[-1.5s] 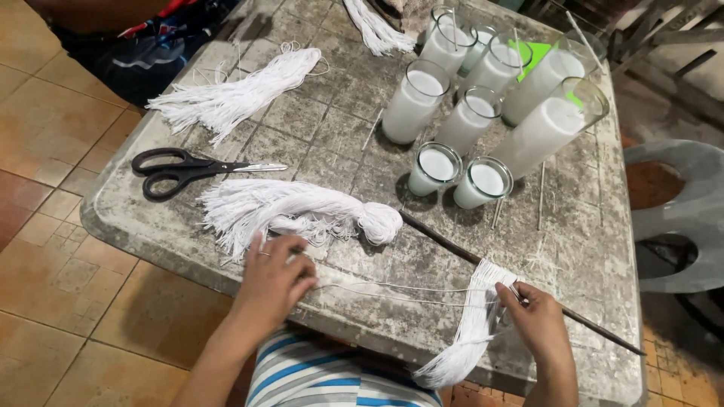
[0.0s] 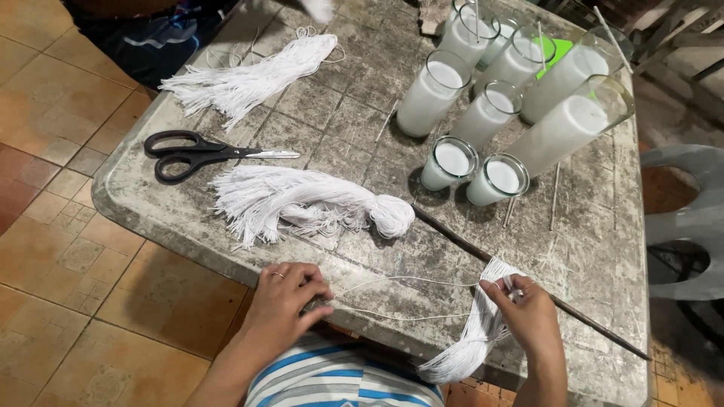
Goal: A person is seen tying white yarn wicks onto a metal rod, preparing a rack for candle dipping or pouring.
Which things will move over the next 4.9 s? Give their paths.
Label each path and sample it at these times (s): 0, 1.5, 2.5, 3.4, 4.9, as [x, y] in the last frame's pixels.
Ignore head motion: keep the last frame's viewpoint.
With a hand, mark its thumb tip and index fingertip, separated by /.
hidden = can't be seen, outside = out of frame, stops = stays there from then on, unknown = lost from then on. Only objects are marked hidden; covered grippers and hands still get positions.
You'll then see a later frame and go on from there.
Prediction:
loose white yarn strands: [402, 294] [408, 278] [414, 303] [420, 300] [407, 297]
left hand: [332, 314]/[328, 296] [381, 280]/[385, 270] [414, 292]/[420, 276] [433, 305]/[417, 291] [394, 270]/[396, 271]
right hand: [485, 284]/[495, 290] [419, 286]/[425, 263] [418, 296]/[420, 291] [424, 293]/[427, 287] [414, 291]/[416, 296]

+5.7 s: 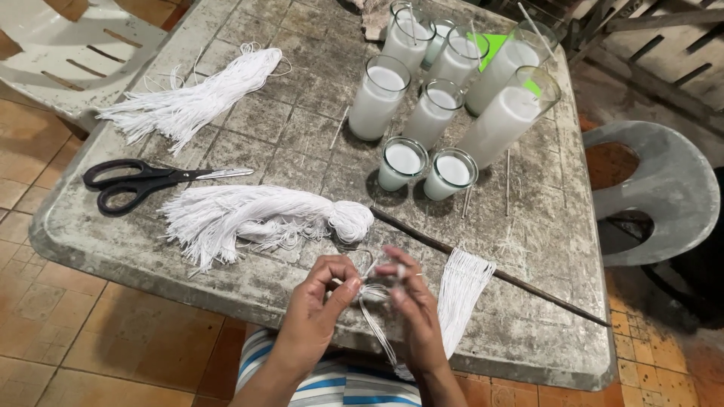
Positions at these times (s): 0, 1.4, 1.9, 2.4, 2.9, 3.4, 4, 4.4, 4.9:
loose white yarn strands: [370, 294] [369, 302] [373, 301] [392, 307] [414, 292] [427, 286] [417, 287] [427, 295] [434, 293]
left hand: [357, 282]/[359, 284] [357, 282]/[358, 283] [365, 286]/[364, 290] [385, 299]/[386, 310] [417, 315]/[409, 291] [375, 299]/[378, 325] [361, 291]/[365, 294] [446, 302]/[449, 285] [434, 291]/[432, 289]
right hand: [391, 292]/[375, 274] [379, 299]/[376, 298] [392, 294]/[374, 292] [402, 296]/[383, 273] [423, 276]/[408, 256] [481, 273]/[476, 271] [480, 284]/[473, 281] [467, 296]/[446, 286] [442, 301]/[434, 297]

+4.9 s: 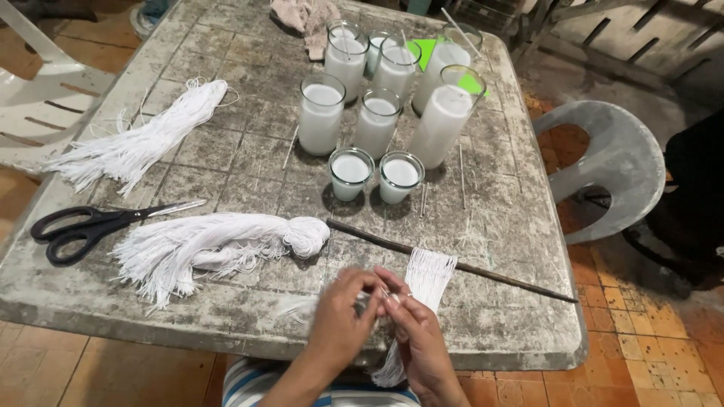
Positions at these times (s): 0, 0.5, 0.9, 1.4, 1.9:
metal rod with tied white wicks: [449, 263] [449, 263] [449, 263] [480, 275] [302, 291]
loose white yarn strands: [379, 295] [427, 293] [475, 356] [457, 352] [469, 308]
left hand: [380, 292]/[380, 291] [350, 297]/[354, 322] [400, 265]/[404, 256] [426, 268]/[436, 260] [273, 298]/[264, 279]
right hand: [384, 302]/[378, 299] [508, 284]/[489, 278] [509, 334]/[501, 331] [445, 356]/[437, 349] [490, 284]/[469, 278]

